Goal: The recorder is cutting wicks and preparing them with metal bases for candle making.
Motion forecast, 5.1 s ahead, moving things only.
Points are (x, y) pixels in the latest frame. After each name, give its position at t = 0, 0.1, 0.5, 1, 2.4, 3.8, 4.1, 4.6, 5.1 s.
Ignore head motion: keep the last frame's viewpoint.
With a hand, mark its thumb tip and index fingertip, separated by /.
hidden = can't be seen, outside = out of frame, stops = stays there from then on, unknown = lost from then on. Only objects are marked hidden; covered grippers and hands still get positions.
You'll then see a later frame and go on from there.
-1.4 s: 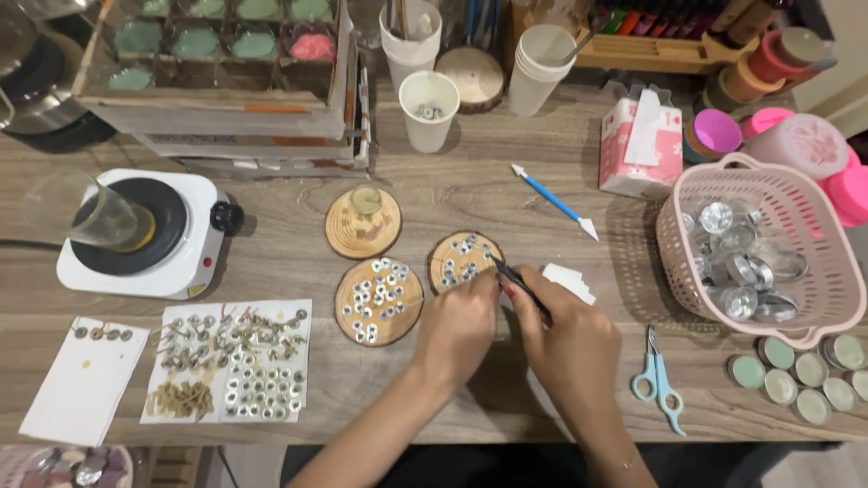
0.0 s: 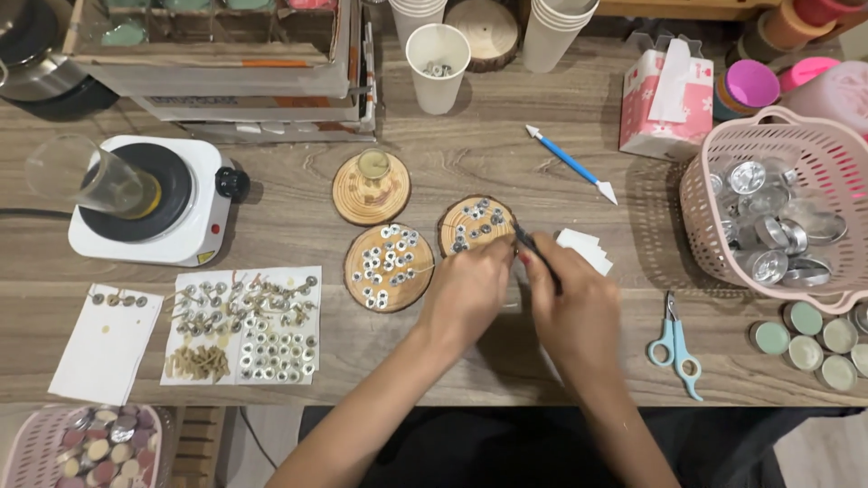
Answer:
black tweezers: (534, 253) (531, 256) (540, 252) (542, 253) (576, 262) (597, 237) (605, 250) stops
white folded tissue: (583, 251) (583, 251) (583, 251) (583, 251) (583, 251) (564, 262) (569, 264) (559, 355) (555, 364)
wick with metal base: hidden hidden hidden hidden (531, 264) (546, 325) (545, 334) (542, 342) (547, 353)
left hand: (506, 255)/(510, 239) (503, 262)/(506, 250) (510, 263)/(513, 253) (510, 260)/(517, 239) (514, 282)/(528, 272) (525, 339)/(532, 315) stops
right hand: (528, 255)/(535, 238) (530, 253)/(536, 233) (534, 257)/(542, 238) (533, 256)/(541, 238) (557, 269)/(554, 242) (569, 269)/(583, 237) (574, 276)/(581, 266) (580, 369)/(566, 333) (569, 360)/(550, 327)

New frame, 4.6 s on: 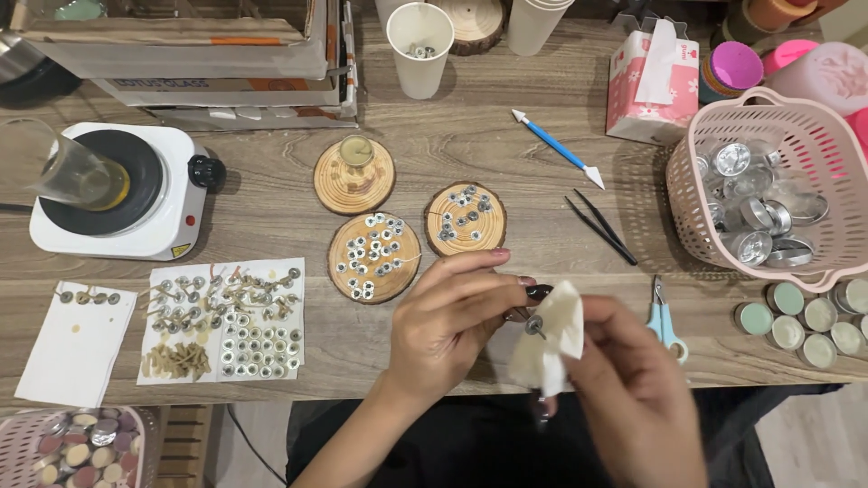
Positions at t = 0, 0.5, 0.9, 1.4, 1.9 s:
wick with metal base: (533, 324) (539, 335) (536, 342) (541, 342) (533, 340)
left hand: (517, 315)/(528, 296) (516, 315)/(521, 298) (483, 358)/(502, 335) (499, 381)/(522, 387) (486, 368)/(509, 355)
right hand: (572, 351)/(558, 315) (561, 342)/(541, 309) (557, 346)/(526, 318) (568, 352)/(532, 317) (558, 348)/(533, 308)

